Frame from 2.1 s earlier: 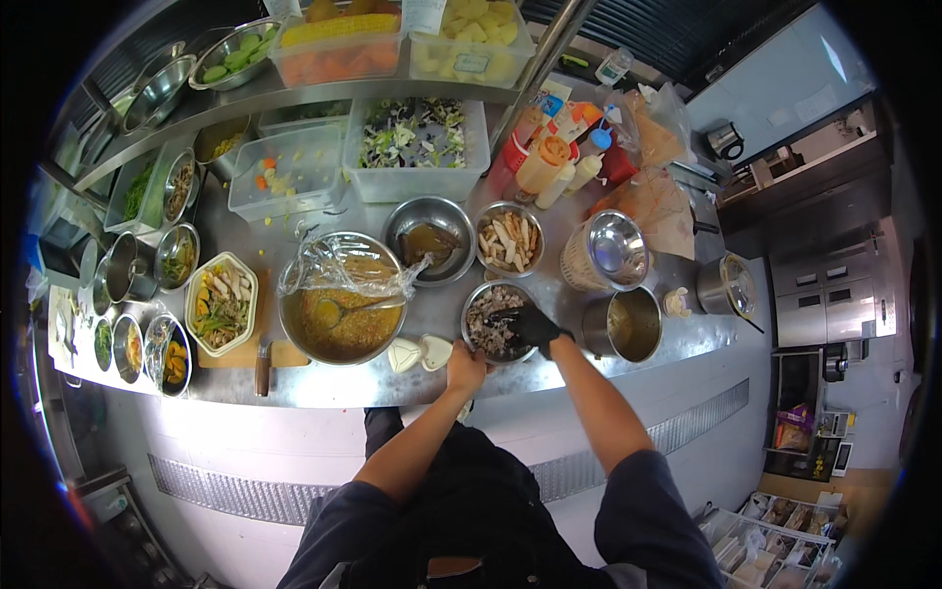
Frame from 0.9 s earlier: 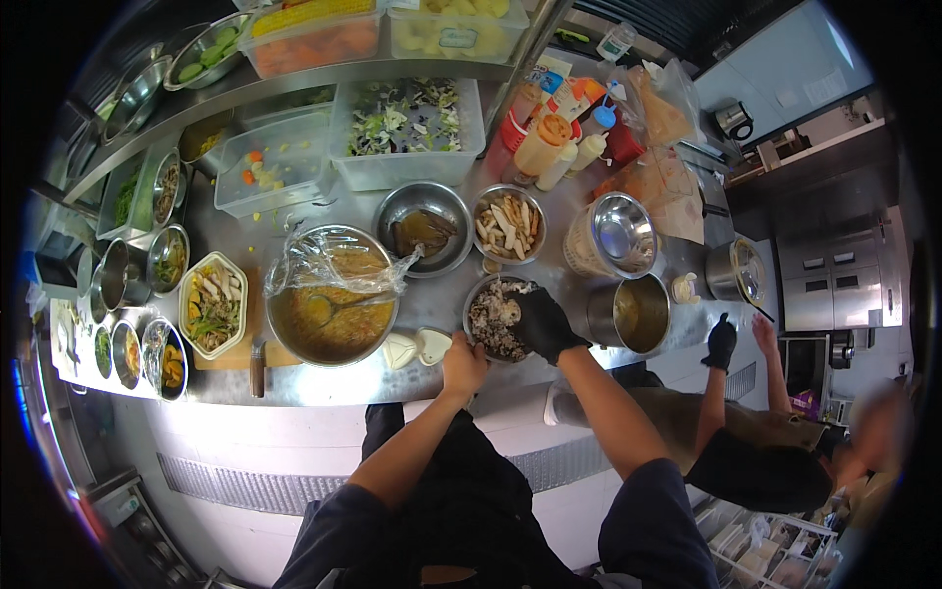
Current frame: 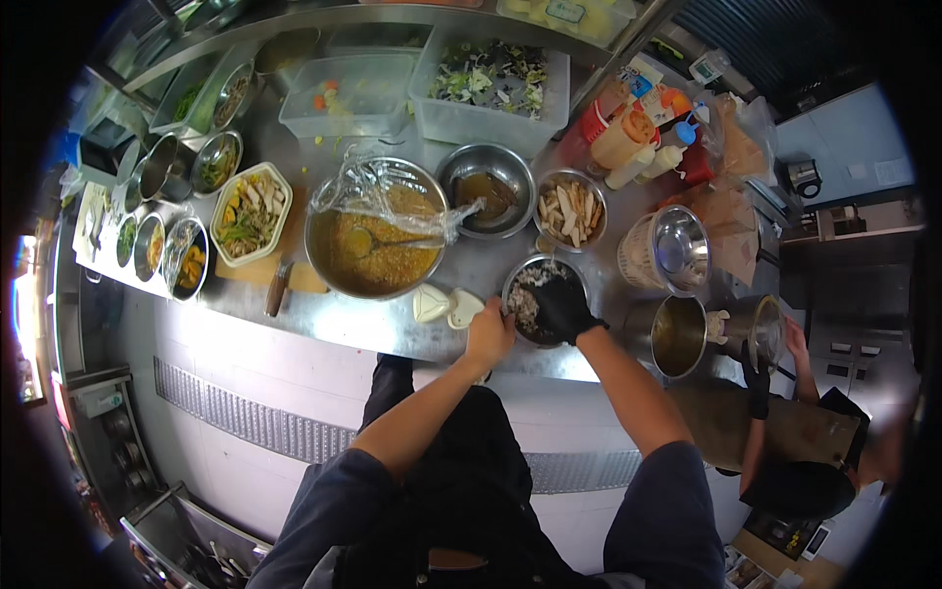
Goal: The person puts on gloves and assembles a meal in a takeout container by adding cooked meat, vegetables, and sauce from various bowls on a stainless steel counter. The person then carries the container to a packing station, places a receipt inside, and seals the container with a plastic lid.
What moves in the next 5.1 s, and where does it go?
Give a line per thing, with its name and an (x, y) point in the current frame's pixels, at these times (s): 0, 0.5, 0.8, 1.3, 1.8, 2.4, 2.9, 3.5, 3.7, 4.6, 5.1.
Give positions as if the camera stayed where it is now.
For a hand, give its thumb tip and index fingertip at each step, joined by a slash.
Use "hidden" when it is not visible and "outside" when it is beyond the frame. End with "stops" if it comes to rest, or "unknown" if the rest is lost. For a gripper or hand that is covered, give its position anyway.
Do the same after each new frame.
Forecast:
white triangular rice mold: (430, 303) (429, 311) (428, 315) (483, 326) (500, 335) (499, 334) (503, 333) (502, 330) (498, 325) (491, 309) (486, 312)
left hand: (511, 318)/(502, 314) (440, 315)/(441, 287) (435, 334)/(430, 298) (487, 334)/(479, 313) (503, 342)/(500, 322) (501, 340)/(500, 318) (504, 338)/(499, 321) (503, 336)/(500, 317) (499, 330)/(498, 312) (491, 312)/(491, 297) (486, 318)/(486, 301)
right hand: (534, 309)/(526, 284) (535, 312)/(524, 282) (536, 305)/(529, 278) (548, 326)/(545, 297) (560, 320)/(544, 305) (538, 328)/(549, 332) (538, 347)/(553, 335) (543, 320)/(534, 296) (554, 315)/(544, 291) (539, 313)/(531, 294) (551, 311)/(539, 286)

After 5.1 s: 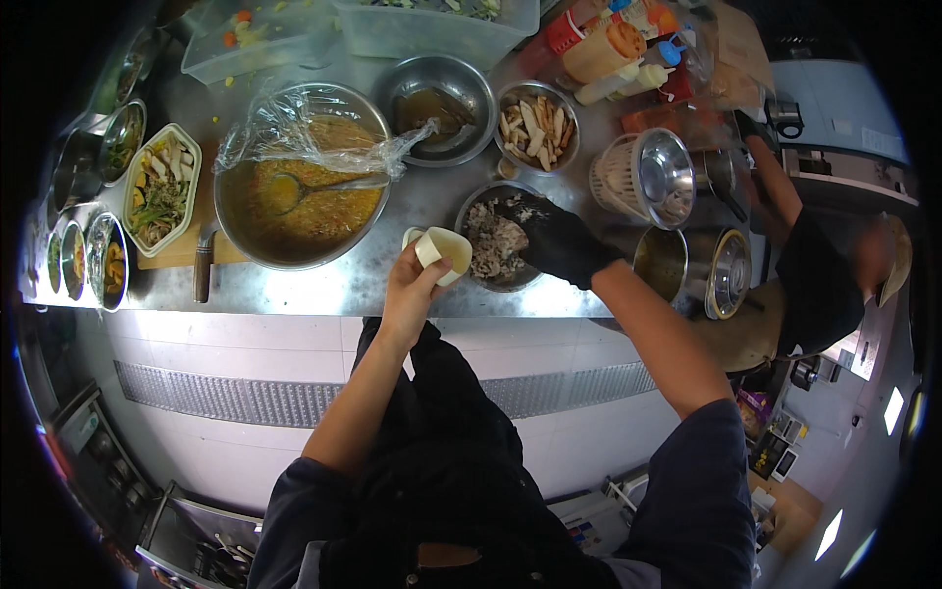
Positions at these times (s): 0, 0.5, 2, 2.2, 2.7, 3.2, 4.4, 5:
white triangular rice mold: (445, 253) hidden (498, 241) (499, 233) (489, 235) (471, 233) (493, 230) (496, 221)
portion of mixed-grain rice: (509, 236) hidden (532, 224) (523, 233) (509, 238) (483, 230) (518, 232) hidden
right hand: (520, 245)/(503, 215) (479, 248)/(483, 217) (530, 241)/(539, 211) (520, 267)/(523, 232) (535, 263)/(536, 230) (520, 250)/(523, 221) (539, 228)/(526, 194) (494, 245)/(490, 215)

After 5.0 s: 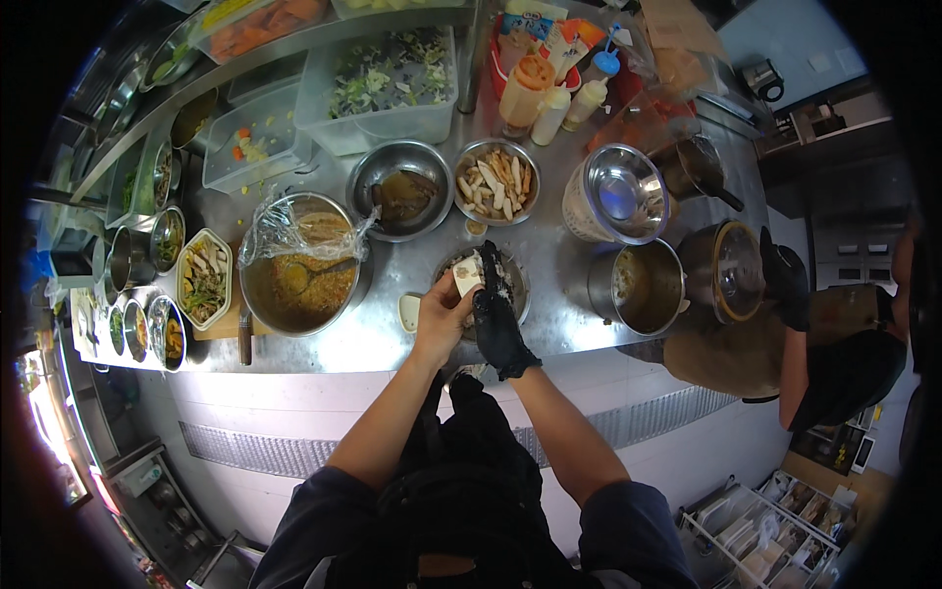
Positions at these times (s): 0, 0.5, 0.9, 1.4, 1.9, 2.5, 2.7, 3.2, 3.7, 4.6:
white triangular rice mold: (468, 275) (465, 286) (476, 285) (461, 291) (403, 319) (379, 366) (388, 360) (460, 301) (470, 295) (469, 280)
white triangular mold lid: (411, 311) (411, 311) (411, 311) (411, 311) (402, 314) (394, 317) (392, 310) (469, 273) (483, 281) (491, 266)
portion of mixed-grain rice: hidden hidden hidden hidden (403, 316) (378, 362) (390, 355) (467, 294) (478, 287) hidden
left hand: (478, 288)/(477, 268) (473, 289)/(473, 282) (487, 305)/(479, 281) (461, 294)/(467, 284) (371, 320)/(400, 309) (354, 365)/(382, 349) (364, 357)/(394, 343) (436, 293)/(463, 284) (446, 263)/(488, 275) (472, 292)/(455, 249)
right hand: (468, 297)/(468, 270) (464, 300)/(464, 279) (478, 284)/(466, 269) (474, 284)/(466, 266) (487, 296)/(486, 280) (412, 311)/(407, 299) (417, 317)/(412, 274) (480, 280)/(477, 254) (491, 290)/(483, 256) (500, 287)/(503, 254)

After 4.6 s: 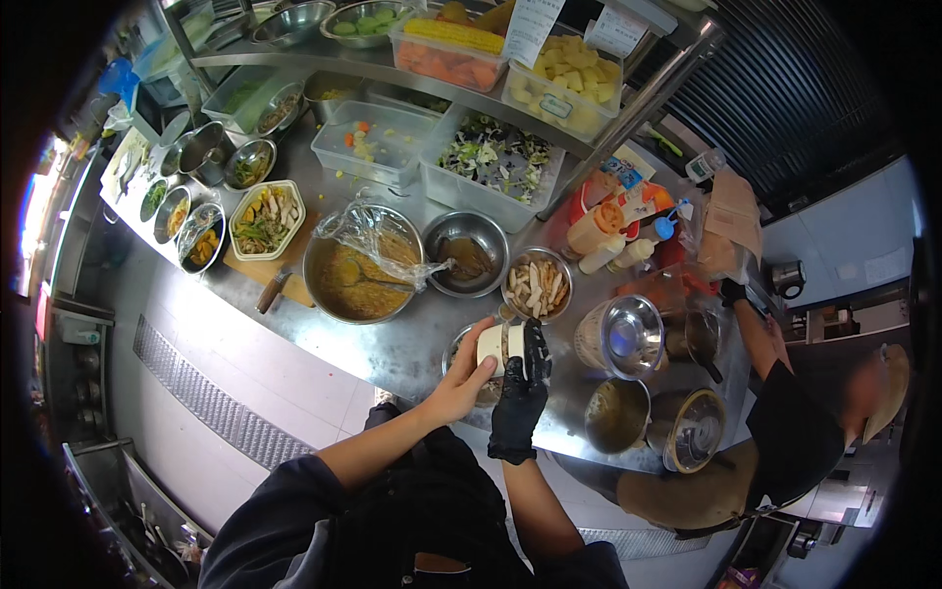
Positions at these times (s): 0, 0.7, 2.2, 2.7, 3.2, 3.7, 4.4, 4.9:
white triangular rice mold: (493, 348) (495, 366) (449, 375) (294, 266) (299, 241) (295, 240) (272, 237) (483, 382)
white triangular mold lid: (517, 345) (519, 366) (485, 372) (493, 371) stops
portion of mixed-grain rice: hidden hidden (456, 369) hidden hidden hidden hidden (272, 234)
left hand: (493, 356)/(493, 320) (492, 375)/(497, 339) (433, 350)/(454, 351) (268, 280)/(273, 249) (274, 239)/(277, 238) (269, 239)/(270, 232) (258, 254)/(255, 227) (453, 388)/(474, 365)
right hand: (513, 363)/(524, 342) (498, 384)/(526, 351) (471, 390)/(491, 363) (280, 283)/(294, 242) (287, 236)/(296, 231) (277, 239)/(297, 224) (261, 240)/(282, 215) (474, 442)/(486, 427)

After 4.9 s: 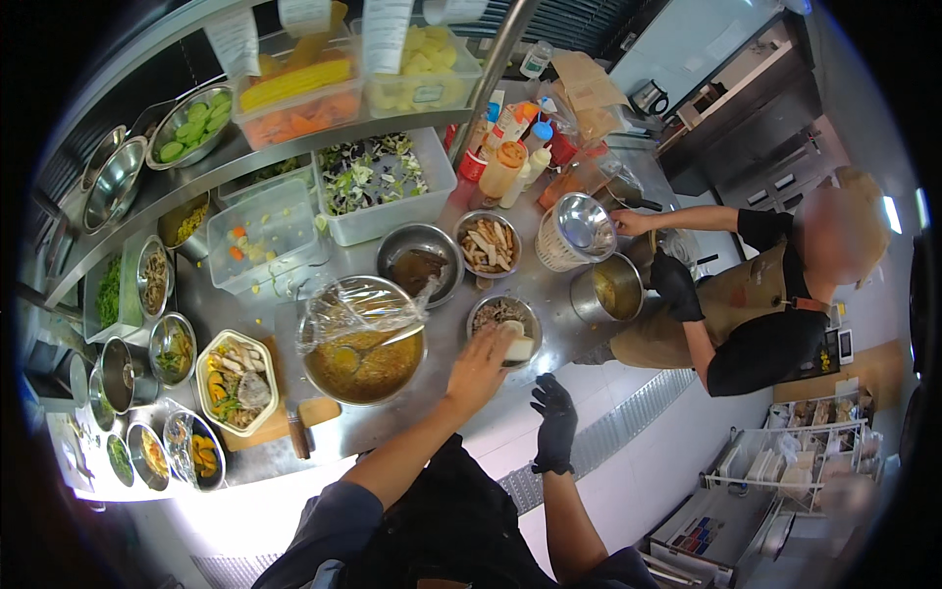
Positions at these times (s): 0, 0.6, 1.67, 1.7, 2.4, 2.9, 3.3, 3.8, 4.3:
octagonal takeout container of food: (237, 381) (237, 381) (237, 381) (237, 381) (237, 381) (237, 381) (238, 383) (212, 391) hidden
left hand: (505, 369)/(508, 339) (412, 417)/(407, 415) outside outside (265, 575)/(272, 568) (225, 502)/(217, 484) (208, 386)/(214, 387) unknown
right hand: (552, 391)/(547, 374) (414, 401)/(404, 373) (208, 584)/(209, 582) (186, 574)/(186, 572) (293, 548)/(292, 533) (326, 404)/(323, 392) (267, 367)/(264, 352) (271, 350)/(262, 321) (473, 199)/(506, 198)

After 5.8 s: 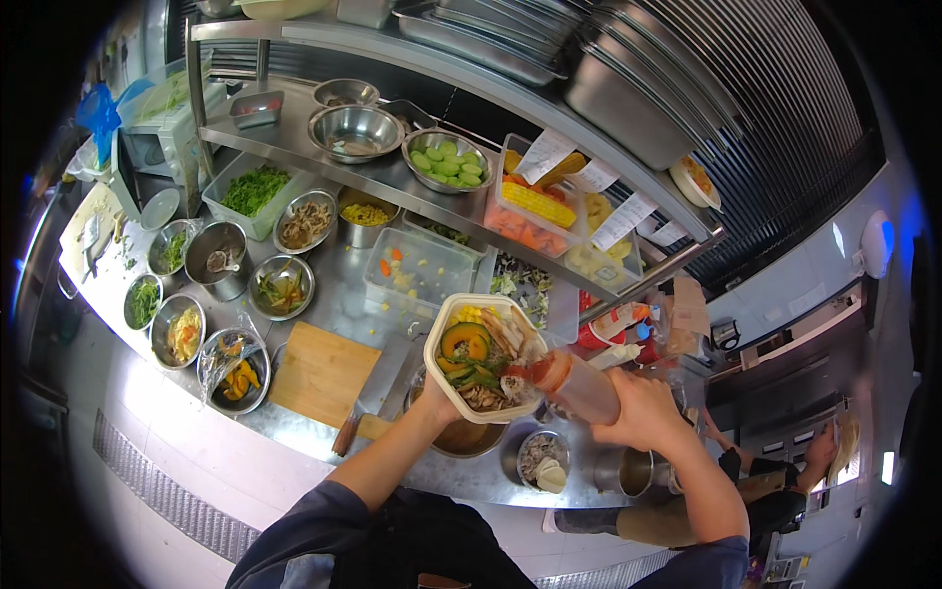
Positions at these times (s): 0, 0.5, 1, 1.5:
portion of mixed-grain rice: (517, 386) (525, 415) (524, 391) (525, 420)
octagonal takeout container of food: (486, 356) (501, 382) (494, 366) (500, 392)
orange-capped sauce squeeze bottle: (571, 384) (570, 373) (573, 390) (601, 384)
left hand: (449, 331)/(495, 330) (469, 345)/(514, 351) (464, 332)/(513, 332) (478, 355)/(519, 358)

